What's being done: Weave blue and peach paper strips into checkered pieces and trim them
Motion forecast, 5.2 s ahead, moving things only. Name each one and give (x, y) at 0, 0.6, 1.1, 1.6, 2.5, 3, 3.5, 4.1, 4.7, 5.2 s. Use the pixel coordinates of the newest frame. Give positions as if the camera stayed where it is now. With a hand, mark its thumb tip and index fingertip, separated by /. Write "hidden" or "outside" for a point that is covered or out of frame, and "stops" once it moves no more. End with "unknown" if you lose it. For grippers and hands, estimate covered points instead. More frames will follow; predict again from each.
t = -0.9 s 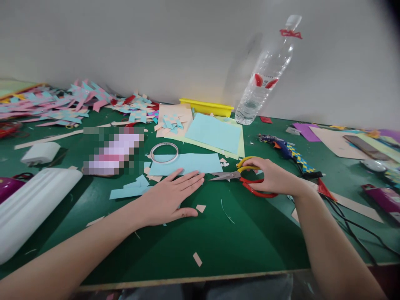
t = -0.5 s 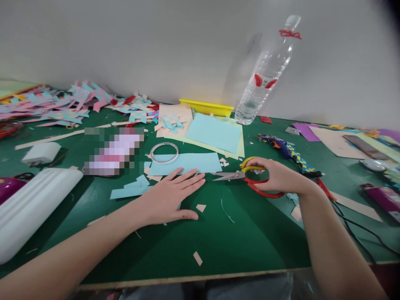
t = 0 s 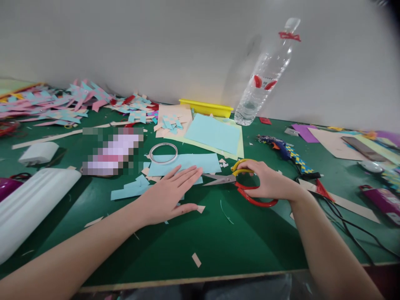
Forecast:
scissors with red and yellow handles: (234, 178) (234, 178) (233, 180) (233, 183) (233, 183) (231, 183) (230, 185) (223, 185) (221, 186) (219, 187)
right hand: (245, 190)/(237, 171) (244, 188)/(236, 170) (244, 192)/(234, 173) (245, 192)/(235, 176) (245, 192)/(235, 175) (242, 193)/(234, 177) (242, 194)/(234, 179) (234, 196)/(227, 181) (232, 196)/(224, 182) (228, 198)/(222, 185)

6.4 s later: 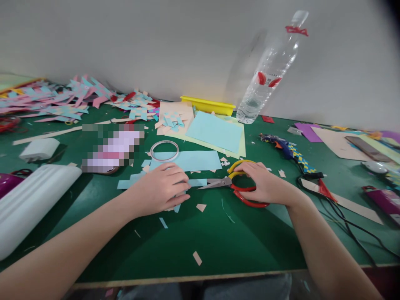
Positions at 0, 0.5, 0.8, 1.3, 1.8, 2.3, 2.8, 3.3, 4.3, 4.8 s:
long narrow light blue paper strip: (193, 182) (200, 177) (202, 177) (209, 177) (209, 178) (209, 178) (208, 178) (208, 178) (198, 179) (203, 176)
left hand: (187, 196)/(190, 191) (190, 199)/(197, 187) (192, 198)/(200, 183) (199, 208)/(211, 175) (201, 207)/(212, 174) (201, 209)/(211, 174) (202, 209)/(210, 174) (201, 212)/(210, 174) (191, 189)/(197, 180) (190, 188)/(200, 177)
right hand: (240, 192)/(234, 176) (243, 190)/(237, 174) (243, 190)/(237, 174) (242, 190)/(235, 175) (241, 190)/(231, 174) (239, 191)/(230, 175) (235, 193)/(226, 176) (232, 193)/(223, 177) (236, 193)/(228, 178) (238, 190)/(230, 174)

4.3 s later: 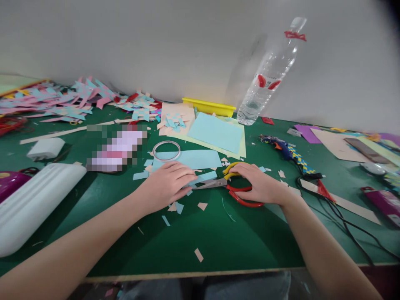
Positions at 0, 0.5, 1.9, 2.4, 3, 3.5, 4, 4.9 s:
scissors with red and yellow handles: (226, 182) (229, 178) (233, 178) (233, 179) (231, 178) stops
long narrow light blue paper strip: (200, 178) (205, 176) (209, 175) stops
left hand: (192, 188)/(199, 179) (192, 188)/(202, 176) (198, 199)/(208, 171) unknown
right hand: (236, 193)/(228, 178) (239, 189)/(231, 174) (243, 187)/(234, 174) (244, 187)/(235, 175) (240, 188)/(233, 175) (242, 187)/(233, 175) (243, 187)/(235, 175) (239, 188)/(232, 175)

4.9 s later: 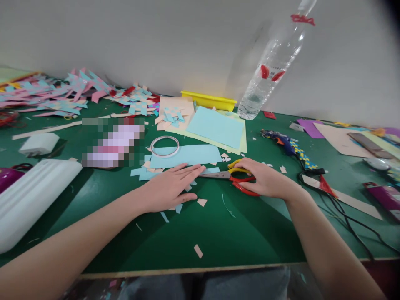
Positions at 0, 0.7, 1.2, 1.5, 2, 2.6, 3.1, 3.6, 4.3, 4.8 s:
scissors with red and yellow handles: (229, 175) (231, 174) (234, 176) (239, 168) (244, 151) (242, 154) (248, 145) (243, 157) (241, 167) (232, 173)
long narrow light blue paper strip: (209, 171) (210, 170) (207, 171) (195, 171) (195, 174) (194, 175) (193, 174) (192, 170) (191, 170) (196, 173)
left hand: (197, 196)/(207, 168) (197, 196)/(208, 167) (196, 195)/(205, 166) (193, 181)/(198, 161) (190, 176)/(193, 172) (189, 177)/(195, 173) (188, 176)/(196, 166) (183, 171)/(191, 158) (183, 169)/(189, 156) (188, 171)/(196, 160)
right hand: (240, 184)/(232, 171) (241, 183)/(234, 171) (243, 187)/(235, 170) (246, 180)/(240, 164) (244, 166)/(250, 149) (243, 168)/(249, 150) (249, 161)/(257, 143) (248, 171)/(250, 151) (250, 178)/(246, 161) (242, 184)/(236, 166)

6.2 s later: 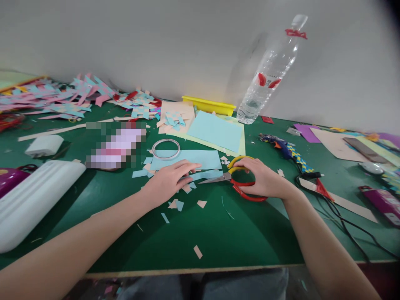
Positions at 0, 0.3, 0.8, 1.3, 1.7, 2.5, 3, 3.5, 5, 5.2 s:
scissors with red and yellow handles: (230, 176) (232, 176) (230, 178) (230, 179) (228, 178) (228, 179) (221, 179) (221, 180) (226, 178) (226, 178)
long narrow light blue paper strip: (197, 176) (196, 175) (200, 176) (209, 174) (209, 175) (209, 175) (210, 174) (210, 175) (198, 175) (198, 175)
left hand: (191, 176)/(201, 167) (190, 175)/(200, 167) (193, 178)/(202, 172) (196, 191)/(208, 174) (196, 191)/(207, 174) (197, 191)/(208, 174) (196, 189)/(208, 173) (197, 190)/(208, 174) (186, 177)/(192, 173) (187, 175)/(192, 172)
right hand: (240, 186)/(233, 169) (242, 187)/(235, 170) (240, 189)/(232, 172) (240, 189)/(232, 173) (238, 189)/(229, 173) (239, 189)/(229, 173) (229, 190)/(223, 176) (231, 192)/(223, 178) (236, 189)/(228, 174) (237, 189)/(229, 174)

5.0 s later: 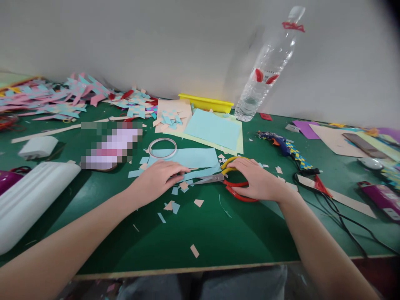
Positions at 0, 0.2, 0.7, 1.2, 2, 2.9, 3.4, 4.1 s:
long narrow light blue paper strip: (194, 174) (195, 174) (194, 173) (195, 173) (198, 173) (207, 171) stops
left hand: (183, 176)/(189, 172) (183, 174)/(189, 171) (184, 173)/(189, 172) (184, 173)/(190, 172) (191, 179)/(197, 171) (194, 193)/(204, 171) (194, 195)/(205, 171) (196, 196)/(203, 170)

